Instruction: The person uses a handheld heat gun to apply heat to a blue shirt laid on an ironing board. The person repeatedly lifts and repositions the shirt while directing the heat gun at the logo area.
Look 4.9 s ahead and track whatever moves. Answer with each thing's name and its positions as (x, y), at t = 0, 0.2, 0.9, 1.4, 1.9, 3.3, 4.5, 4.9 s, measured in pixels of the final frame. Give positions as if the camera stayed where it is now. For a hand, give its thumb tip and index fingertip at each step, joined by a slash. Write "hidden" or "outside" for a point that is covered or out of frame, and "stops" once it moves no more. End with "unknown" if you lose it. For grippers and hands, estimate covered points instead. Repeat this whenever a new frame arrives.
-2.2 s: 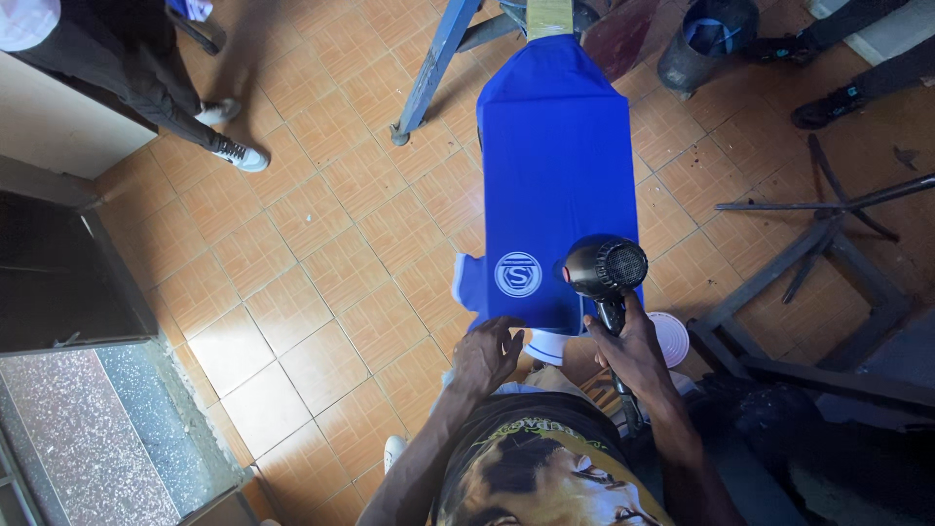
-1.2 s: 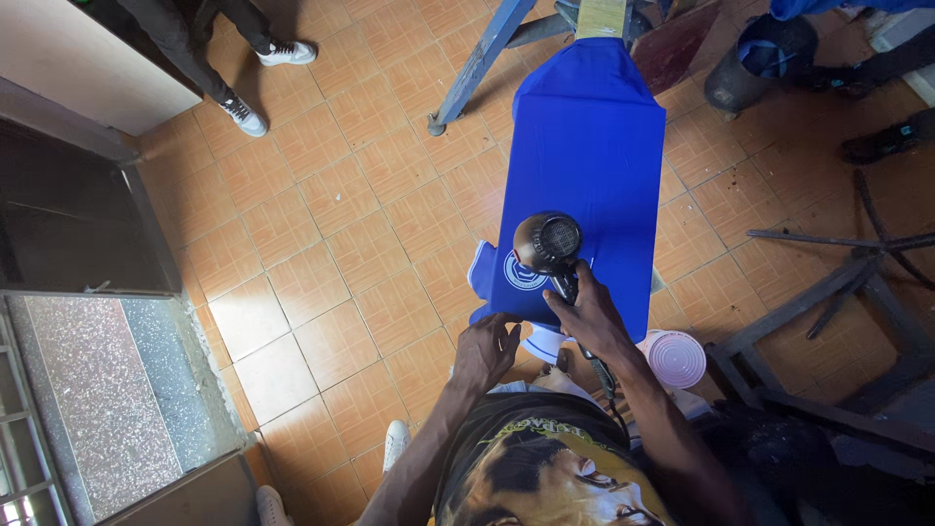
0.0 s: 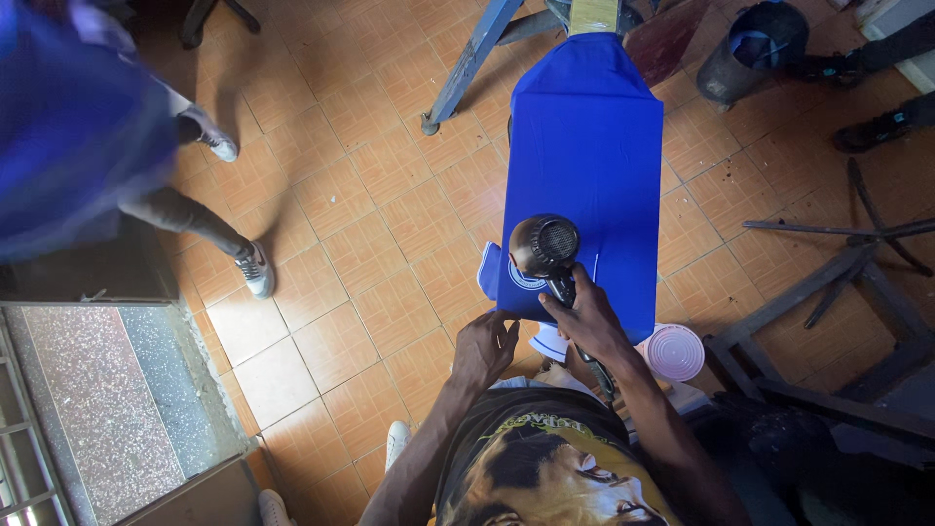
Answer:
black hair dryer (heat gun): (545, 251) (549, 246) (544, 263) (553, 266) (544, 282) (574, 273) (587, 277) (572, 246)
right hand: (543, 298)/(553, 273) (543, 290)/(557, 269) (542, 311)/(550, 285) (552, 311)/(564, 286) (543, 332)/(558, 304) (565, 326)/(580, 296) (581, 322)/(591, 298) (562, 291)/(575, 264)

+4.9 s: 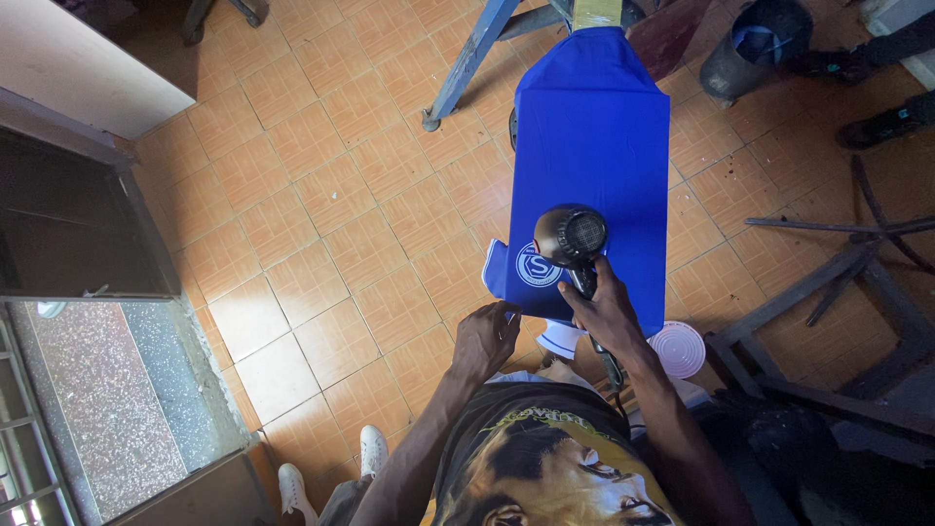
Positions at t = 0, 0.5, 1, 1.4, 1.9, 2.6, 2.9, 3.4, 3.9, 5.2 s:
black hair dryer (heat gun): (571, 241) (574, 252) (544, 256) (551, 274) (593, 273) (579, 270) (544, 247) (534, 266) (541, 272) (564, 281)
left hand: (516, 317)/(518, 316) (510, 318)/(515, 315) (518, 314)/(519, 313) (512, 317)/(515, 315) (548, 308)/(529, 263) (524, 319)/(524, 308) (519, 319)/(522, 321) (520, 320)/(514, 325) (521, 318)/(519, 309) (516, 318)/(518, 319)
right hand: (561, 286)/(575, 259) (571, 294)/(588, 274) (538, 296)/(551, 279) (550, 325)/(559, 297) (581, 318)/(595, 293) (567, 315)/(580, 294) (543, 289)/(554, 270) (537, 306)/(546, 287) (537, 310)/(546, 294) (563, 323)/(579, 302)

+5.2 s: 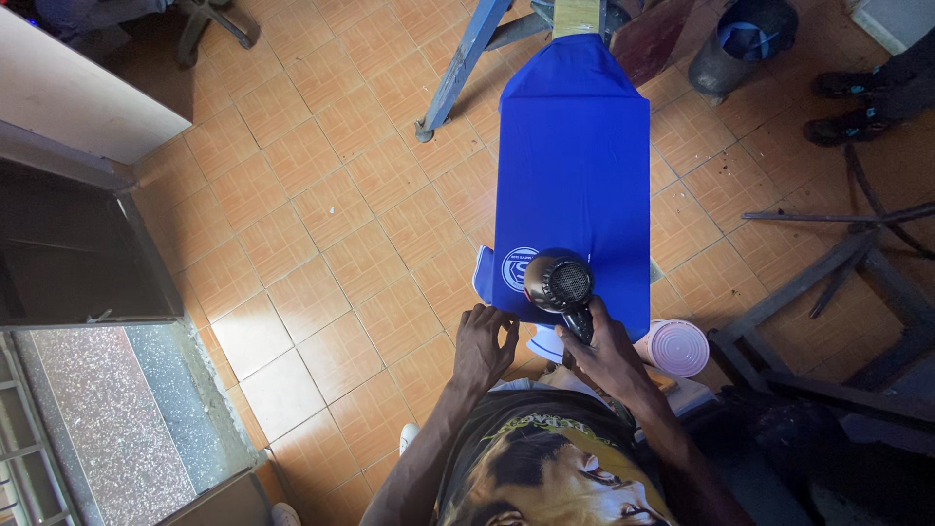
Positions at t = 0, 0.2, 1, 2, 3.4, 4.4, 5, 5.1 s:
black hair dryer (heat gun): (560, 286) (556, 288) (556, 276) (528, 258) (634, 272) (616, 274) (564, 257) (554, 257)
blue shirt with white logo: (573, 190) (573, 190) (573, 190) (559, 192) outside stops
blue shirt with white logo: hidden hidden hidden hidden (840, 135) (583, 184) stops
left hand: (514, 325)/(516, 326) (510, 325)/(513, 326) (508, 325)/(509, 325) (502, 329)/(505, 330) (532, 309)/(534, 311) (558, 344)/(558, 320) (531, 346)/(532, 345) (531, 345)/(533, 343)
right hand: (561, 328)/(576, 306) (555, 333)/(567, 307) (551, 322)/(560, 298) (527, 304)/(535, 275) (614, 312)/(628, 298) (597, 320)/(611, 288) (561, 298)/(574, 275) (551, 299)/(559, 275)

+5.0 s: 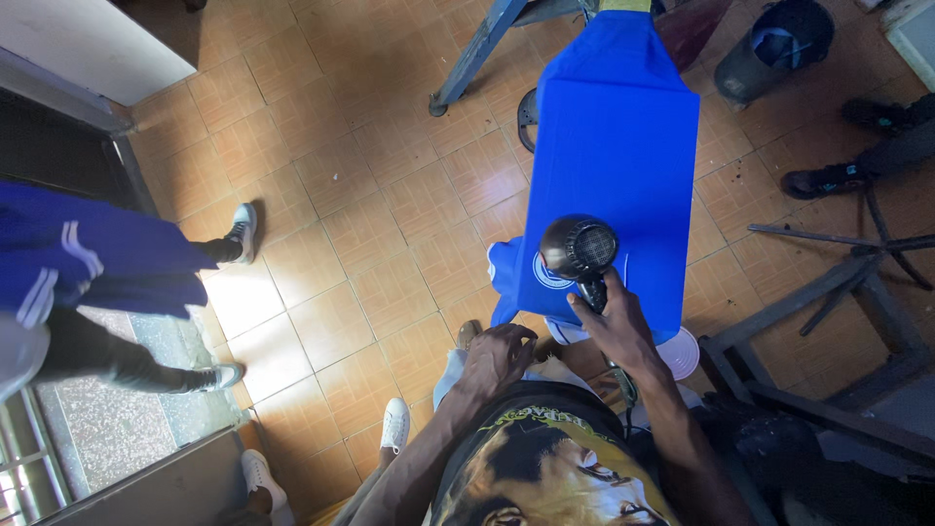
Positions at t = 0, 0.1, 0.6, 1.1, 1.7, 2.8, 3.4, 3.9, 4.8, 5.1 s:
black hair dryer (heat gun): (580, 253) (570, 251) (583, 270) (581, 254) (592, 284) (579, 269) (569, 277) (603, 282) (589, 275) (615, 281)
blue shirt with white logo: (611, 178) (611, 178) (617, 179) (625, 179) (622, 180) (627, 182) (630, 190) stops
left hand: (534, 339)/(535, 337) (534, 338)/(536, 335) (526, 321)/(525, 317) (536, 313)/(533, 315) (532, 312)/(529, 312) (534, 310)/(530, 312) (534, 311)/(533, 313) (533, 310)/(532, 304) (534, 337)/(537, 333) (533, 313)/(541, 313)
right hand: (573, 294)/(587, 272) (562, 293)/(573, 271) (571, 317)/(589, 294) (574, 292)/(589, 275) (593, 327)/(607, 308) (575, 309)/(592, 287) (567, 320)/(579, 298) (591, 326)/(606, 306) (571, 318)/(581, 301) (600, 325)/(619, 301)

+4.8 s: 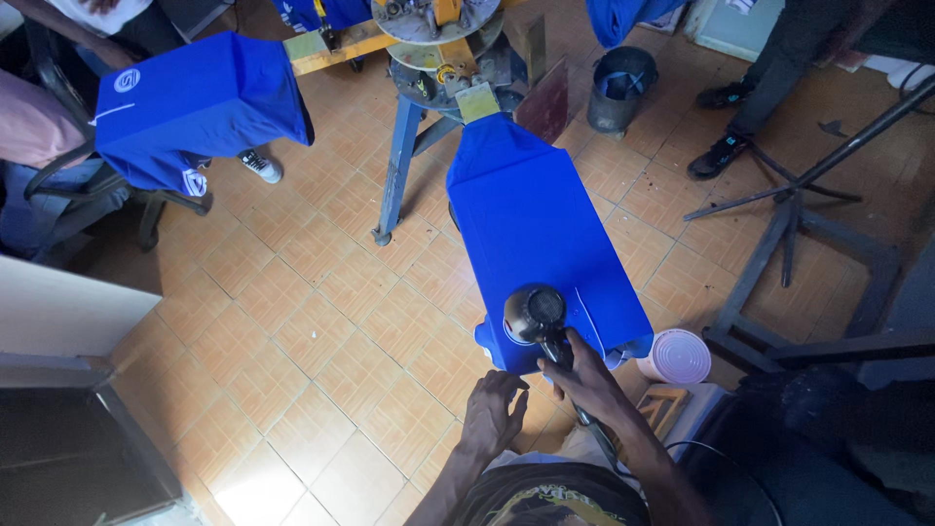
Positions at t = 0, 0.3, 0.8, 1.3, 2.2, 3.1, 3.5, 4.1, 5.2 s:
black hair dryer (heat gun): (536, 319) (561, 314) (545, 293) (640, 271) (611, 285) (538, 320) (560, 323) (530, 301) (644, 266)
left hand: (523, 394)/(525, 390) (513, 373)/(520, 370) (537, 384)/(505, 341) (549, 376)/(519, 335) (556, 399)/(544, 365) (490, 368)/(489, 357) (497, 363)/(495, 354) (505, 368)/(504, 362) (557, 363)/(522, 322)
right hand: (538, 361)/(543, 343) (566, 356)/(575, 329) (551, 334)/(557, 310) (623, 313)/(626, 300) (603, 330)/(605, 306) (554, 359)/(556, 338) (573, 365)/(575, 342) (542, 341)/(551, 322) (624, 308)/(631, 301)

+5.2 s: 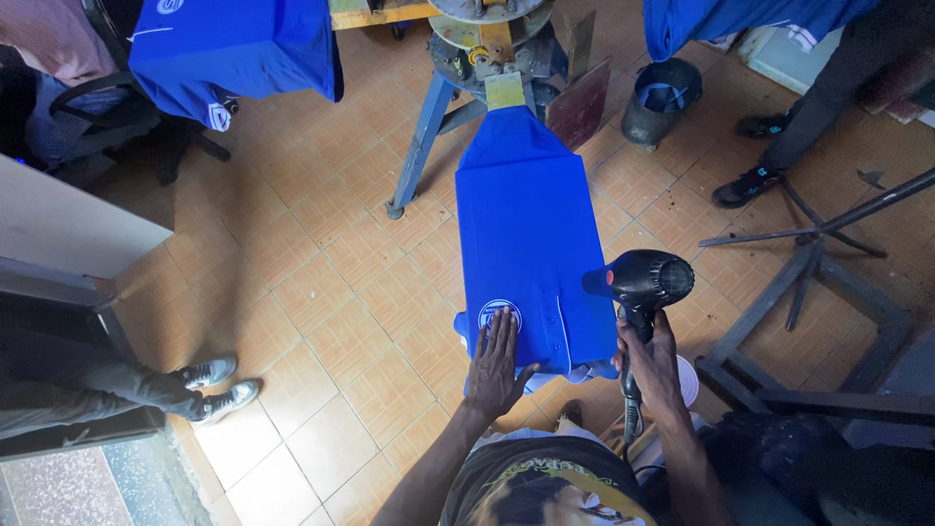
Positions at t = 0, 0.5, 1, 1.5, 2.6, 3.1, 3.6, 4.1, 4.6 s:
black hair dryer (heat gun): (646, 283) (604, 279) (590, 280) (639, 293) (553, 303) (511, 293) (498, 293) (512, 294) (510, 292)
blue shirt with white logo: (529, 241) (506, 248) (378, 252) (219, 95) stops
blue shirt with white logo: (745, 19) (745, 19) (745, 19) (745, 19) (531, 243) (515, 247) (521, 246) (530, 244) (530, 244)
screen printing carousel: (494, 35) (485, 36) (483, 25) (498, 22) (493, 49) (477, 56) stops
left hand: (542, 364)/(515, 318) (533, 339)/(507, 298) (492, 357)/(483, 326) (521, 354)/(520, 330) (561, 403)/(554, 347) (505, 405)/(494, 369) (511, 401)/(499, 367) (519, 403)/(506, 368) (521, 404)/(509, 374)
right hand: (618, 322)/(626, 316) (583, 317)/(595, 307) (574, 322)/(583, 305) (616, 332)/(623, 314) (551, 345)/(558, 321) (519, 333)/(522, 310) (505, 332)/(516, 317) (521, 333)/(533, 319) (519, 332)/(527, 318)

